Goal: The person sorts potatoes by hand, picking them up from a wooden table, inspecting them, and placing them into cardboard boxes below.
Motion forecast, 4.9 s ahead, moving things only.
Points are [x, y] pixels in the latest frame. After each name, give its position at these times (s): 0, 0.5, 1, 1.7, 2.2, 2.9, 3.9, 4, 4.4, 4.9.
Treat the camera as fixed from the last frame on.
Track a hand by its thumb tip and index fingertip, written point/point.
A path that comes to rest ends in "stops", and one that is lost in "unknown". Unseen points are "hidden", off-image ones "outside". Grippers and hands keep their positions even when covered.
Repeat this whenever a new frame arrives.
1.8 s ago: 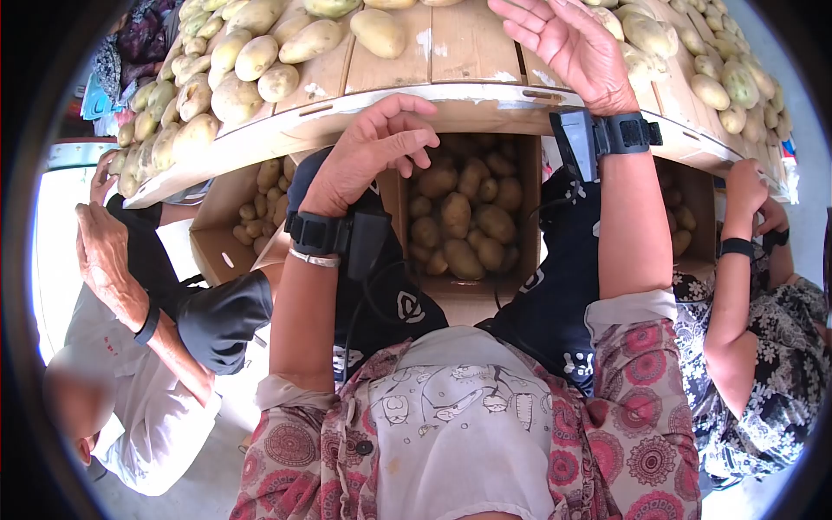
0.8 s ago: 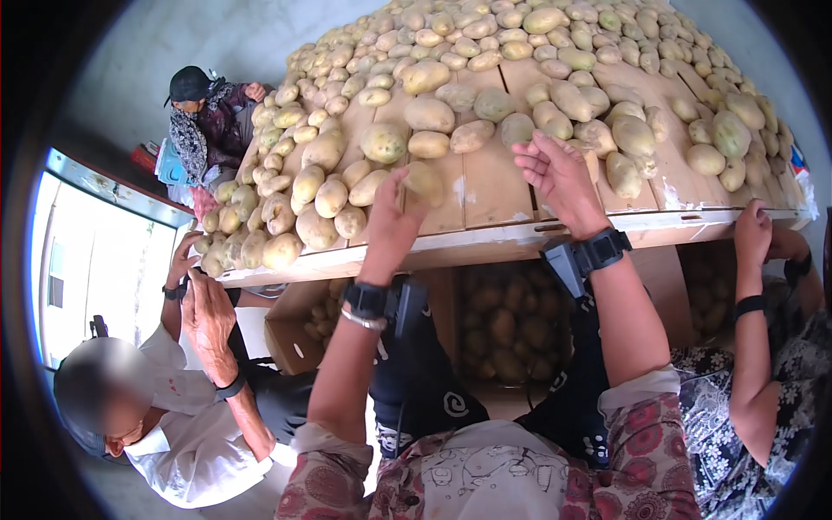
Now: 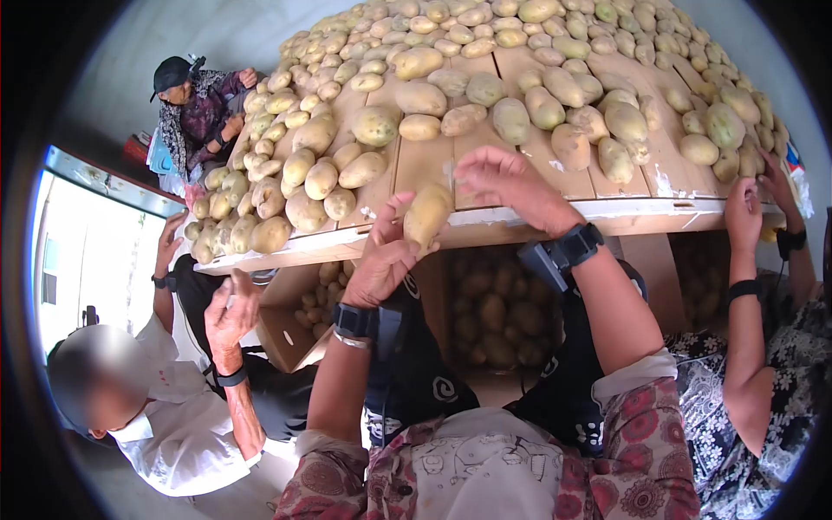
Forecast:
long yellow potato: [426, 216] [423, 213] [427, 211] [434, 215] [435, 225] [494, 300] hidden hidden hidden hidden
pinkish tan potato: [463, 120] [463, 120] [463, 120] [463, 120] [463, 120] [463, 120] [463, 120] [463, 120] [463, 120] [476, 133]
left hand: [422, 242]/[420, 194] [377, 209]/[425, 213] [385, 211]/[429, 222] [389, 211]/[423, 220] [393, 218]/[424, 214] [481, 285]/[485, 286] [400, 180]/[397, 179] [396, 181]/[392, 179] [384, 168]/[379, 162] [379, 168]/[373, 161]
right hand: [476, 164]/[466, 164] [442, 190]/[431, 192] [440, 205]/[427, 190] [444, 193]/[447, 210] [509, 130]/[483, 147] [531, 123]/[502, 140] [502, 127]/[479, 138] [493, 135]/[475, 143] [439, 152]/[443, 138] [406, 141]/[446, 124]

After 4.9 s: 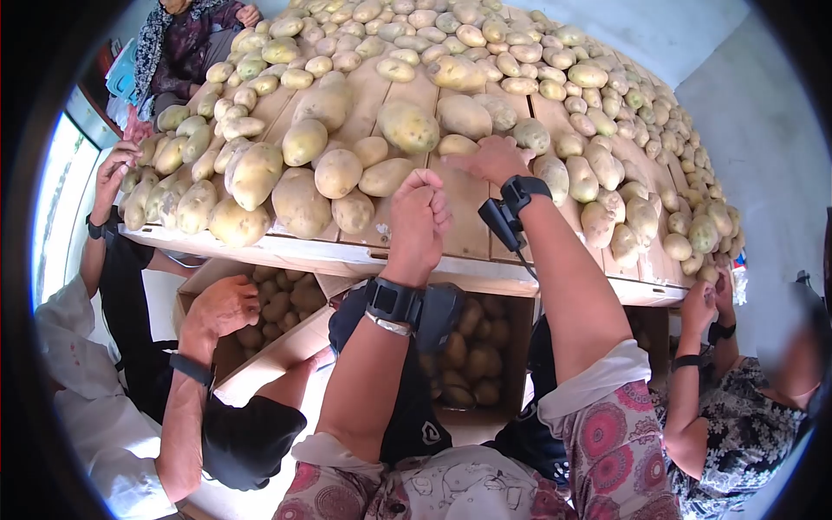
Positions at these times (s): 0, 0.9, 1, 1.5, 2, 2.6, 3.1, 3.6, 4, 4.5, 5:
small yellow oval potato: [456, 147] [463, 208] [461, 206] [459, 191] [466, 189] [490, 212] [481, 213] [475, 200] [482, 203] [484, 198] [478, 203]
pinkish tan potato: [523, 184] [550, 232] [548, 227] [552, 222] [555, 233] [543, 225] [533, 223] [513, 215] [509, 159] [504, 153] [504, 153]
left hand: [435, 190]/[435, 181] [474, 219]/[478, 202] [473, 215]/[476, 197] [466, 217]/[463, 180] [475, 233]/[499, 203] [455, 202]/[454, 178] [480, 230]/[484, 196] [489, 221]/[473, 191] [489, 225]/[484, 186] [491, 215]/[475, 179] [453, 180]/[461, 210]
right hand: [446, 161]/[485, 157] [569, 233]/[575, 211] [572, 231]/[573, 214] [558, 238]/[571, 218] [595, 221]/[572, 213] [568, 221]/[555, 206] [553, 223]/[544, 206] [535, 225]/[536, 193] [555, 190]/[563, 157] [521, 236]/[527, 195] [488, 224]/[488, 198]

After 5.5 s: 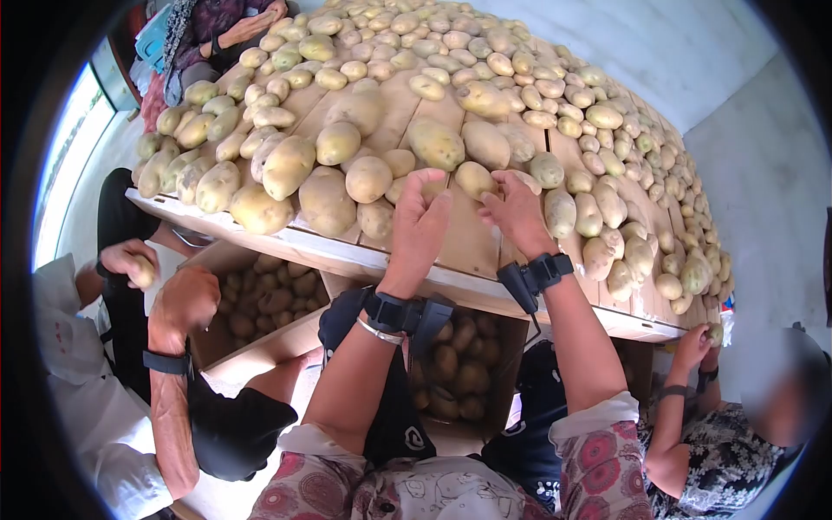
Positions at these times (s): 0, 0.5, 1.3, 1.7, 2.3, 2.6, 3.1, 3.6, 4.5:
small yellow oval potato: [476, 181] [473, 164] stops
smooth yellow oblong potato: hidden hidden hidden hidden hidden hidden [570, 322] [563, 303] [540, 285]
left hand: [444, 194]/[444, 178] [451, 197]/[445, 177] [449, 194]/[442, 174] [444, 244]/[447, 229] [400, 295]/[401, 290] [393, 271]/[393, 277] [417, 290]/[416, 290] [451, 305]/[451, 302] [556, 306]/[550, 259]
right hand: [484, 193]/[494, 180] [479, 197]/[494, 197] [503, 195]/[502, 202] [517, 323]/[511, 332] [457, 370]/[461, 363] [452, 376]/[457, 365] [595, 311]/[556, 295] [587, 282]/[559, 276] [550, 272]/[523, 256]

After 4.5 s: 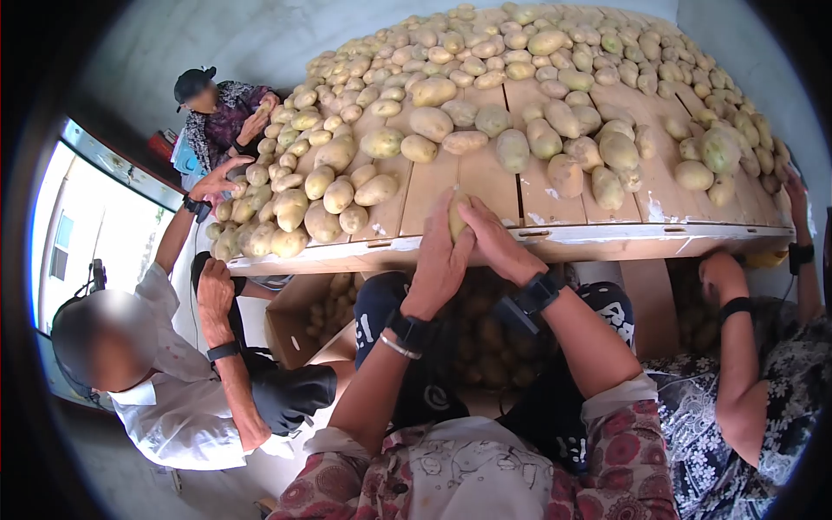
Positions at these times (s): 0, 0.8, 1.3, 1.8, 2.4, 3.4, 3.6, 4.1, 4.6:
smooth yellow oblong potato: [459, 217] [419, 183] [399, 167] [411, 171] stops
left hand: [471, 229]/[445, 191] [424, 192]/[411, 174] [417, 198]/[408, 172] [416, 186]/[400, 171] [425, 228]/[424, 210] [491, 324]/[489, 305] [502, 330]/[498, 312] [497, 352]/[501, 330] [529, 334]/[524, 319]
right hand: [467, 202]/[453, 200] [486, 186]/[462, 197] [496, 183]/[469, 197] [531, 168]/[492, 182] [540, 165]/[497, 180] [541, 155]/[495, 171] [531, 155]/[484, 172] [518, 153]/[472, 173] [528, 149]/[486, 170]

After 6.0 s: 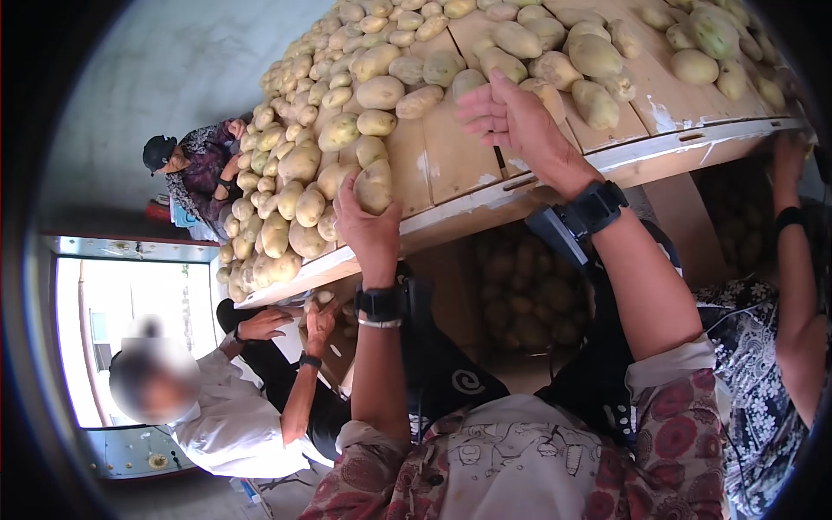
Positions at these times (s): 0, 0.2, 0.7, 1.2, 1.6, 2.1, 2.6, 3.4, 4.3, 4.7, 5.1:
large broad yellow potato: hidden hidden hidden hidden [526, 336] [526, 336] [522, 341] [432, 300] [415, 191] [418, 183] [408, 155]
left hand: [399, 203]/[357, 175] [389, 203]/[358, 180] [385, 202]/[357, 193] [374, 205]/[350, 188] [329, 221]/[330, 219] [314, 237]/[314, 235] [322, 236]/[324, 236] [318, 245]/[318, 246] [339, 230]/[338, 229] stops
right hand: [496, 70]/[461, 104] [494, 71]/[460, 106] [490, 73]/[457, 110] [487, 78]/[459, 116] [471, 72]/[447, 112] [435, 282]/[448, 296] [508, 338]/[521, 323] [424, 307]/[418, 294] [412, 145]/[393, 167] [414, 139]/[393, 155] [387, 144]/[401, 124]

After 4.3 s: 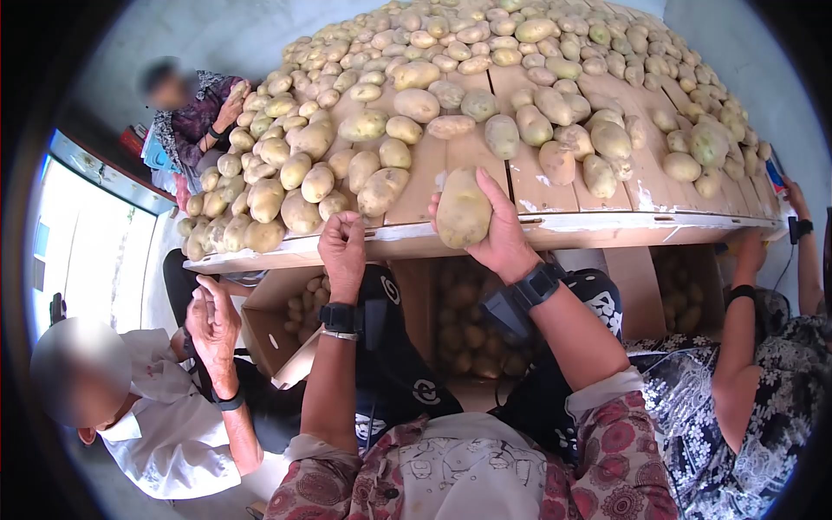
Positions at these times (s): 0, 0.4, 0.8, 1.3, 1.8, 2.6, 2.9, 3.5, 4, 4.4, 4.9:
large broad yellow potato: [463, 208] [461, 201] [448, 171] [436, 149] stops
left hand: [358, 220]/[357, 219] [358, 222]/[358, 221] [362, 221]/[361, 221] [369, 226]/[363, 207] [371, 222]/[372, 213] [384, 218]/[385, 211] [377, 213]/[379, 209] [350, 219]/[352, 216] [337, 225]/[338, 223] [331, 228]/[331, 226] [342, 223]/[343, 221]
right hand: [482, 170]/[452, 181] [482, 164]/[451, 169] [445, 156]/[456, 142] [450, 166]/[455, 145] [466, 167]/[465, 152] [458, 171]/[461, 149] [472, 155]/[472, 143] [462, 246]/[464, 263] [476, 303]/[476, 300] [501, 314]/[512, 305] [485, 328]/[497, 316]

